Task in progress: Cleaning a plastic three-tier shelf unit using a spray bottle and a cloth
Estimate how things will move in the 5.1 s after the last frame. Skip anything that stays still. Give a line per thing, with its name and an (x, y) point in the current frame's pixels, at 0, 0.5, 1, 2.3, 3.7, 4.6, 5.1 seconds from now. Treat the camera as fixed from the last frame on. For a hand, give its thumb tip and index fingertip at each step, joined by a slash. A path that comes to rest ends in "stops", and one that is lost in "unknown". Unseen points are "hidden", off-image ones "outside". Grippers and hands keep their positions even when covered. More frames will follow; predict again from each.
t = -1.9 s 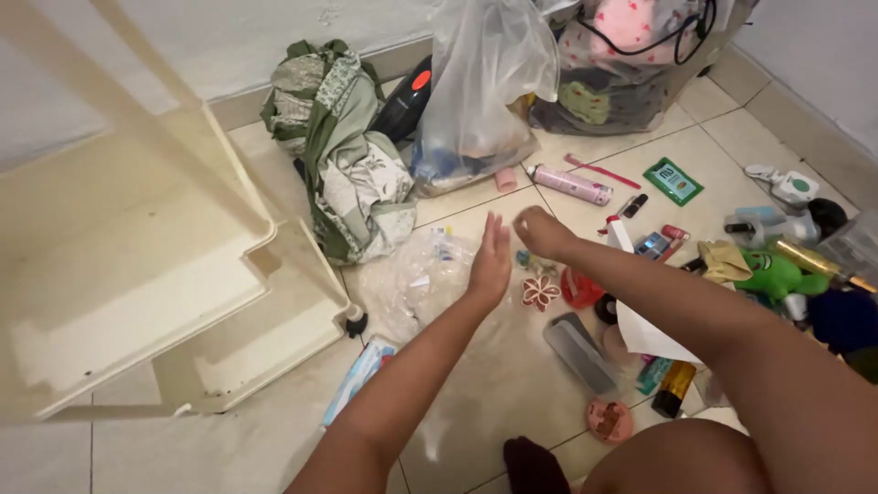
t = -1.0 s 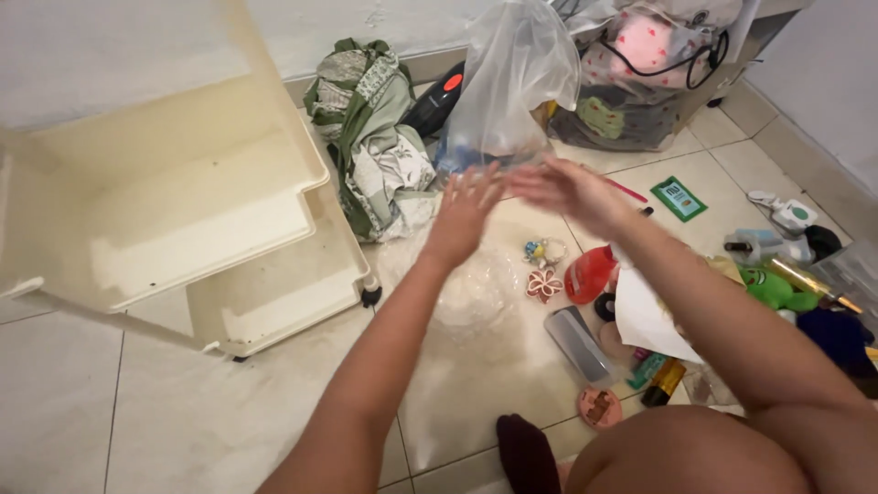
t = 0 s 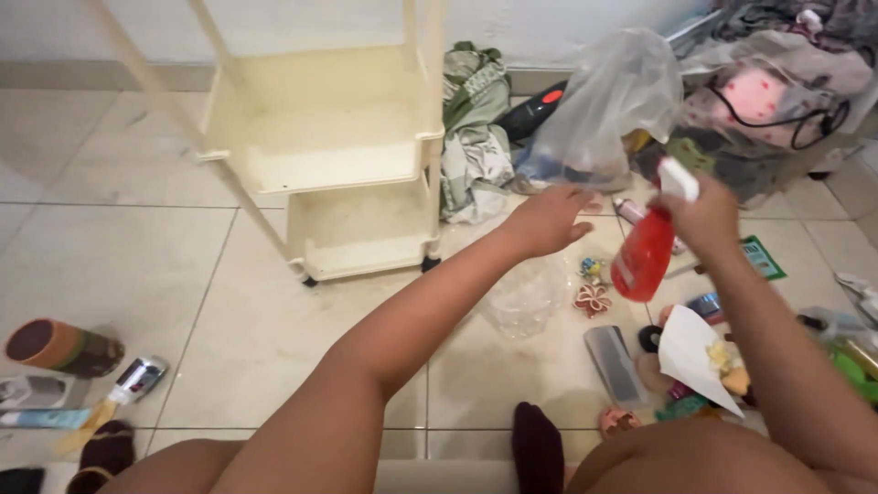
red spray bottle with white trigger head: (649, 246) (542, 237) (485, 271) (418, 174) (419, 139) (374, 149) (397, 174)
cream plastic three-tier shelf unit: (327, 130) (327, 130) (327, 130) (315, 120) (291, 103) (290, 103) (305, 118)
left hand: (591, 229)/(595, 194) (583, 261)/(559, 171) (356, 175)/(331, 162) outside outside (178, 122)/(170, 97) (196, 136)/(173, 105)
right hand: (656, 200)/(667, 184) (550, 185)/(556, 102) (472, 178)/(447, 124) (426, 111)/(441, 79) (391, 94)/(394, 63) (380, 96)/(379, 98) (399, 112)/(405, 108)

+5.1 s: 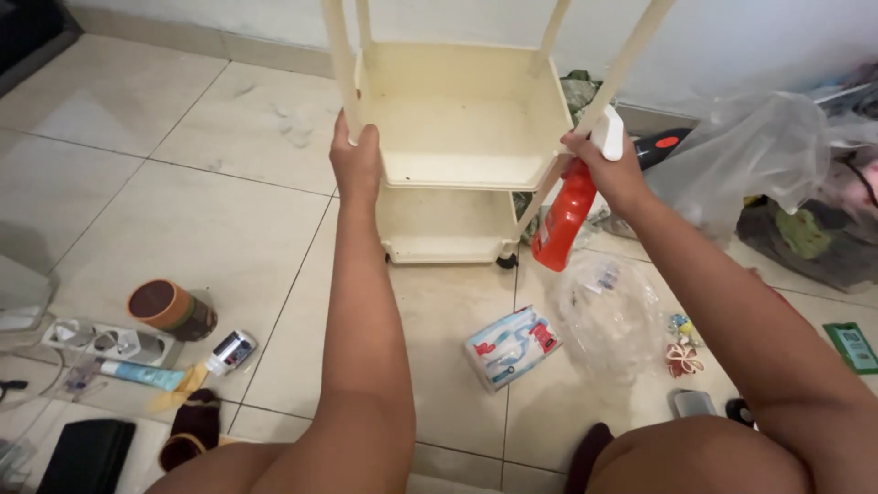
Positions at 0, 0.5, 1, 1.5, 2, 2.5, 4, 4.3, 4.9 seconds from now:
red spray bottle with white trigger head: (571, 202) (596, 210) (598, 212) (596, 215) (597, 214) (650, 189) (685, 302) (700, 304) (686, 280)
cream plastic three-tier shelf unit: (458, 126) (483, 140) (481, 141) (484, 140) (485, 140) (481, 137) (485, 138) stops
left hand: (370, 130)/(355, 97) (393, 140)/(383, 110) (396, 143)/(384, 114) (393, 143)/(381, 112) (395, 143)/(380, 113) (389, 141)/(379, 113) (399, 143)/(391, 113) (395, 142)/(385, 109) (393, 143)/(394, 110)
right hand: (568, 140)/(570, 136) (598, 153)/(607, 139) (596, 158)/(614, 135) (593, 155)/(613, 133) (593, 156)/(613, 130) (684, 141)/(707, 102) (666, 236)/(651, 204) (686, 234)/(659, 189) (682, 217)/(662, 172)

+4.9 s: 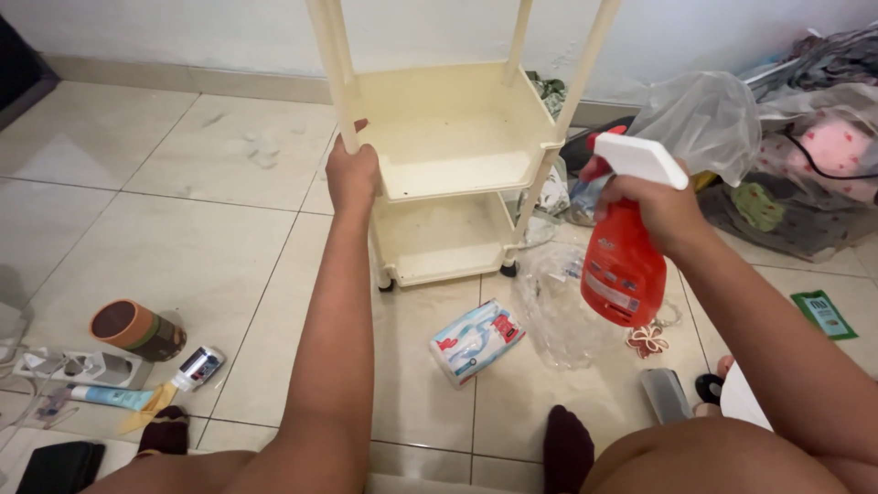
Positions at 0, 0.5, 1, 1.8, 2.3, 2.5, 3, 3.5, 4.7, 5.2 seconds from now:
red spray bottle with white trigger head: (627, 244) (618, 248) (621, 245) (618, 251) (605, 238) (608, 241) (612, 254) (604, 235) (531, 287) (540, 330)
left hand: (364, 151)/(363, 122) (363, 154)/(363, 123) (363, 154)/(364, 125) (361, 153)/(361, 123) (365, 143)/(373, 149) (364, 141)/(372, 147) (364, 144)/(372, 149) (363, 148)/(369, 152) (364, 146)/(368, 142) (366, 151)/(368, 145)
right hand: (617, 190)/(596, 153) (598, 198)/(579, 172) (589, 191)/(580, 180) (595, 199)/(583, 187) (625, 200)/(595, 153) (636, 192)/(611, 150) (589, 203)/(576, 187) (636, 183)/(618, 147) (518, 243)/(516, 234) (499, 286)/(496, 269)

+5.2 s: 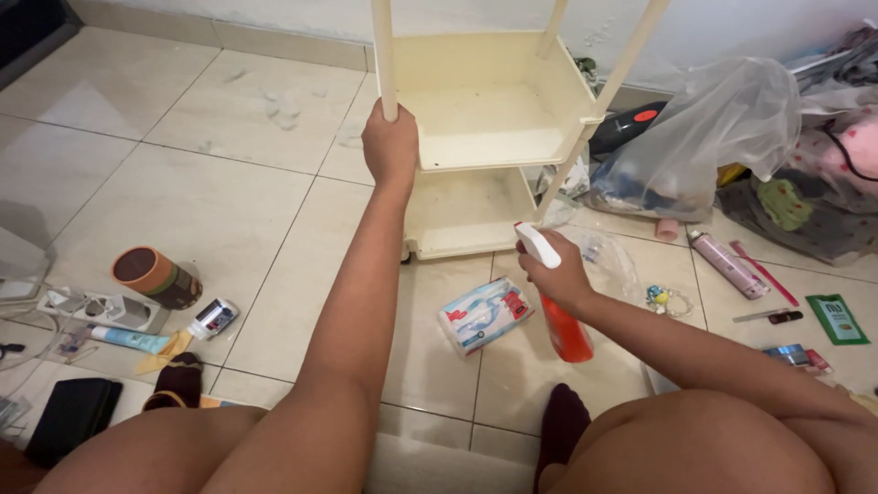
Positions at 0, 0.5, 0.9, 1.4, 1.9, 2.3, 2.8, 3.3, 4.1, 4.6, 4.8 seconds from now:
red spray bottle with white trigger head: (560, 305) (559, 304) (558, 291) (577, 268) (813, 34) outside outside (867, 116) (731, 247) (696, 239) (690, 245)
cream plastic three-tier shelf unit: (490, 110) (491, 111) (491, 109) (487, 104) (493, 78) (493, 68) (494, 82) (496, 108) stops
blue and white tissue pack: (486, 314) (486, 314) (486, 314) (486, 314) (486, 314) (486, 314) (486, 314) (486, 314) (486, 314) (501, 331) (519, 324)
left hand: (398, 106)/(400, 100) (399, 105)/(404, 104) (400, 105)/(405, 101) (403, 96)/(403, 97) outside outside outside outside (548, 299)/(545, 293) (513, 333)/(527, 304) (535, 330)/(534, 294)
right hand: (523, 257)/(520, 241) (520, 252)/(518, 243) (538, 232)/(536, 230) (559, 211)/(551, 185) outside outside outside outside (765, 231)/(782, 241) (700, 225)/(728, 219) (676, 246)/(712, 232)

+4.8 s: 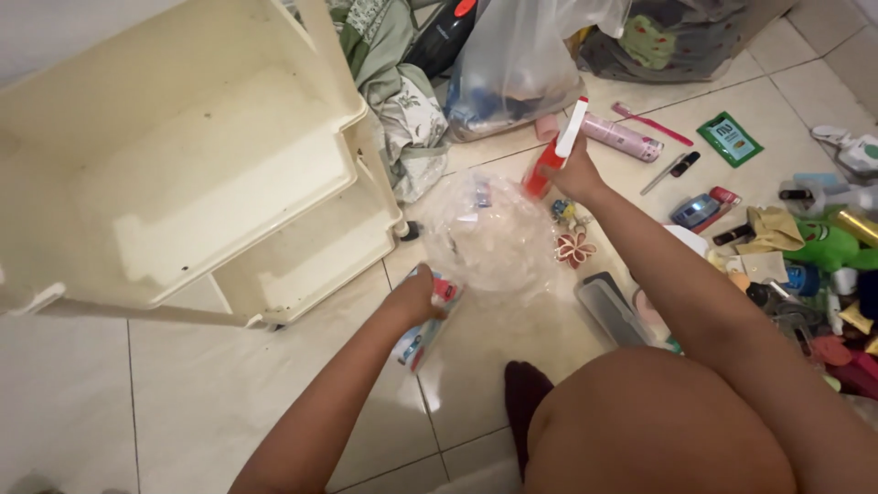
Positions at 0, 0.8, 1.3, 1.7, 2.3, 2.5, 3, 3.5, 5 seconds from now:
white tissue wad: (423, 277) (409, 257) (421, 227) (432, 250) (411, 273) (425, 266) (467, 248) (432, 223) (381, 117)
blue and white tissue pack: (424, 324) (412, 298) (414, 290) stops
left hand: (443, 321)/(428, 280) (406, 285)/(387, 269) (389, 219)/(421, 218) (421, 226)/(421, 209) (448, 241)/(465, 229) (449, 248)/(455, 222) (455, 258)/(450, 230) (396, 223)/(393, 207) (216, 306)/(169, 285)
right hand: (541, 162)/(570, 130) (478, 303)/(472, 275) (430, 259)/(416, 228) (445, 234)/(430, 234) (432, 309)/(388, 310) (440, 304)/(407, 293) (482, 211)/(465, 213) (499, 195)/(466, 181) (383, 104)/(377, 77)

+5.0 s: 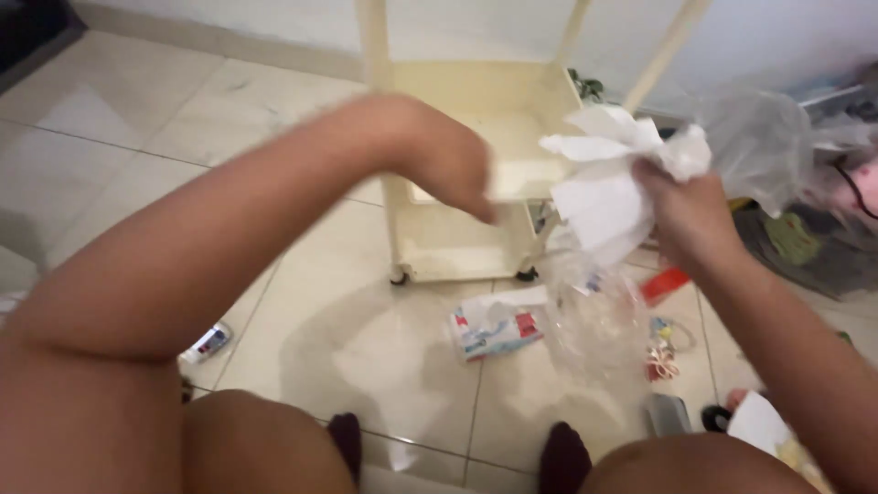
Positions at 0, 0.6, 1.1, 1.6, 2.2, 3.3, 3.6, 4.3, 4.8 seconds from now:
cream plastic three-tier shelf unit: (480, 140) (497, 131) (497, 140) (490, 140) (492, 136) (485, 146) (486, 146) (478, 141) (475, 147)
white tissue wad: (615, 176) (418, 72) (411, 118) (412, 147) (451, 170) (441, 150) (446, 133) (519, 133) (432, 131)
left hand: (492, 224)/(450, 203) (370, 6)/(379, 4) (398, 43)/(384, 26) (384, 43)/(376, 38) (417, 60)/(383, 36) (361, 33)/(380, 44) (359, 26)/(375, 41) (357, 15)/(376, 27) (367, 30)/(363, 35)
right hand: (638, 166)/(636, 150) (409, 97)/(393, 70) (397, 120)/(402, 111) (391, 137)/(403, 164) (440, 180)/(474, 204) (386, 186)/(374, 136) (397, 142)/(385, 114) (486, 131)/(490, 112) (382, 137)/(383, 109)

